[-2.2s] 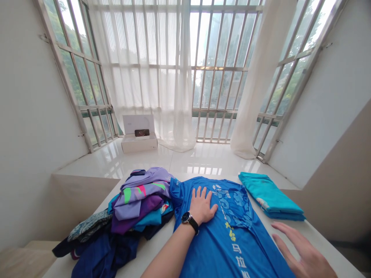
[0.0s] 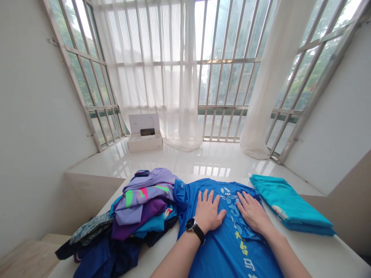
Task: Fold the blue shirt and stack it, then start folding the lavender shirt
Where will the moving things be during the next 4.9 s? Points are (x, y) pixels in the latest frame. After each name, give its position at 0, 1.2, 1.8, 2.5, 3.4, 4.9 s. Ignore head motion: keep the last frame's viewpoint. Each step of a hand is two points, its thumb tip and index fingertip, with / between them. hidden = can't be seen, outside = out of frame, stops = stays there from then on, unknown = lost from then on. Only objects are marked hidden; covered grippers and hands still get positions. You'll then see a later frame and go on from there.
blue printed T-shirt: (228, 240) (228, 240) (228, 240) (228, 240) (224, 237) (225, 232)
left hand: (228, 210)/(220, 196) (227, 210)/(220, 196) (228, 210)/(221, 196) (227, 210)/(220, 196) (225, 194)/(221, 185) (235, 197)/(232, 194)
right hand: (237, 204)/(238, 194) (237, 204)/(237, 193) (237, 204)/(238, 193) (240, 199)/(240, 191) (245, 204)/(240, 194) (252, 189)/(251, 191)

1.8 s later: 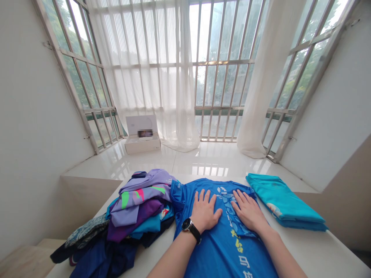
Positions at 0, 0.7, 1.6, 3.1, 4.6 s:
blue printed T-shirt: (225, 239) (225, 239) (220, 236) (222, 231) (222, 230)
left hand: (223, 209)/(217, 195) (223, 209)/(217, 195) (221, 194)/(218, 184) (231, 196)/(228, 194) (226, 191)/(226, 190)
right hand: (233, 203)/(234, 192) (236, 198)/(236, 190) (241, 202)/(236, 193) (247, 187)/(247, 190) (248, 187)/(248, 190)

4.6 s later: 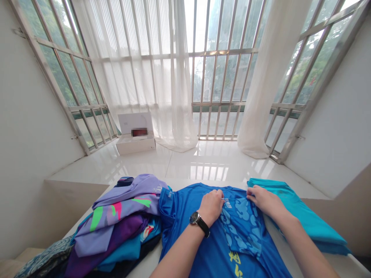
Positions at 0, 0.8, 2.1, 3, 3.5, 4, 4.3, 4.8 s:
blue printed T-shirt: (219, 249) (219, 255) (217, 265) (223, 266) (225, 262) stops
left hand: (224, 200)/(223, 199) (223, 203)/(220, 195) (163, 208)/(166, 207) (192, 195)/(198, 197) (213, 215)/(217, 207) (199, 204)/(199, 198) (196, 202)/(195, 200) (199, 196)/(200, 196)
right hand: (249, 195)/(249, 198) (227, 213)/(231, 199) (227, 211)/(232, 197) (227, 210)/(232, 197) (227, 211)/(232, 197) (228, 211)/(232, 198) (230, 201)/(231, 192) (209, 204)/(210, 203)

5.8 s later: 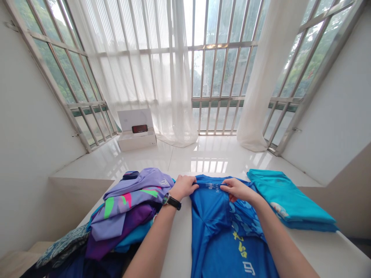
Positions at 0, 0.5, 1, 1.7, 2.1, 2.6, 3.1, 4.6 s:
right hand: (216, 187)/(222, 191) (214, 190)/(221, 193) (214, 193)/(222, 194) (215, 191)/(224, 195) (214, 191)/(222, 194) (216, 190)/(221, 194) (241, 191)/(239, 189) (220, 186)/(219, 187)

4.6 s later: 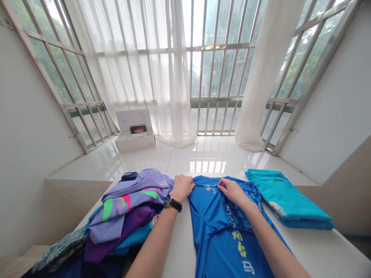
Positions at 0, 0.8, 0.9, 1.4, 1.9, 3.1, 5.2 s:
left hand: (194, 184)/(192, 185) (228, 205)/(222, 189) (229, 206)/(221, 189) (227, 205)/(221, 189) (228, 206)/(221, 189) (223, 202)/(217, 187) unknown
right hand: (219, 186)/(218, 187) (222, 186)/(219, 186) (224, 184)/(221, 184) (233, 190)/(228, 185) (231, 189)/(228, 186) (223, 199)/(223, 187) unknown

